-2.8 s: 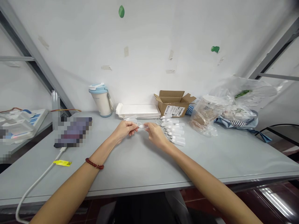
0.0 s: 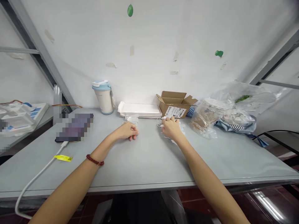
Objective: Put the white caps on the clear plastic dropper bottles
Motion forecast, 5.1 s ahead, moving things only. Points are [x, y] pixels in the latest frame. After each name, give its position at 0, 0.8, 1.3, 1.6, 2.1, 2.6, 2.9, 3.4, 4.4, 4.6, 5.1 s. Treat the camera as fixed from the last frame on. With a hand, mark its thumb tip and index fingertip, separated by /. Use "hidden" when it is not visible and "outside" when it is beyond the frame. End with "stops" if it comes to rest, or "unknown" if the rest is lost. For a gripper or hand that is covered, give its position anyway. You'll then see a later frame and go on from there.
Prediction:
clear dropper bottle with white cap: [168, 120] [149, 124] [148, 125] [150, 123] [149, 124] [150, 124] [150, 124] [150, 124] [149, 125] stops
left hand: [140, 134]/[136, 137] [142, 120]/[143, 121] [142, 118]/[140, 126] [143, 122]/[141, 127] [143, 123]/[142, 126] [144, 124]/[143, 126] [144, 124]/[143, 125] [144, 123]/[143, 126] [144, 125]/[143, 126] [145, 125]/[143, 127] [146, 127]/[143, 129]
right hand: [164, 127]/[163, 125] [149, 124]/[147, 125] [149, 123]/[147, 126] [149, 122]/[149, 123] [149, 123]/[148, 125] [148, 123]/[148, 126] [149, 123]/[148, 126] [149, 123]/[149, 126] [148, 125]/[148, 128] stops

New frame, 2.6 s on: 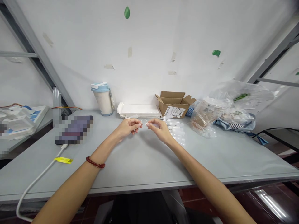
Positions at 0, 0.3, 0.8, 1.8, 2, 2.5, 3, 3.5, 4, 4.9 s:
clear dropper bottle with white cap: [149, 124] [149, 124] [149, 124] [148, 125] [148, 126] [147, 127] [147, 125] [141, 123] [132, 122] [132, 122]
left hand: [143, 124]/[142, 126] [143, 124]/[142, 126] [143, 123]/[142, 126] [143, 125]/[142, 127] [144, 126]/[142, 128] [145, 128]/[143, 130] [143, 127]/[143, 127] [136, 121]/[134, 124] [127, 121]/[124, 123] [128, 121]/[124, 117]
right hand: [147, 124]/[147, 126] [148, 124]/[148, 126] [148, 123]/[148, 126] [147, 125]/[147, 128] [147, 125]/[147, 128] [147, 126]/[147, 129] [147, 124]/[147, 127] [146, 124]/[145, 121] [167, 118]/[164, 116] [170, 118]/[170, 114]

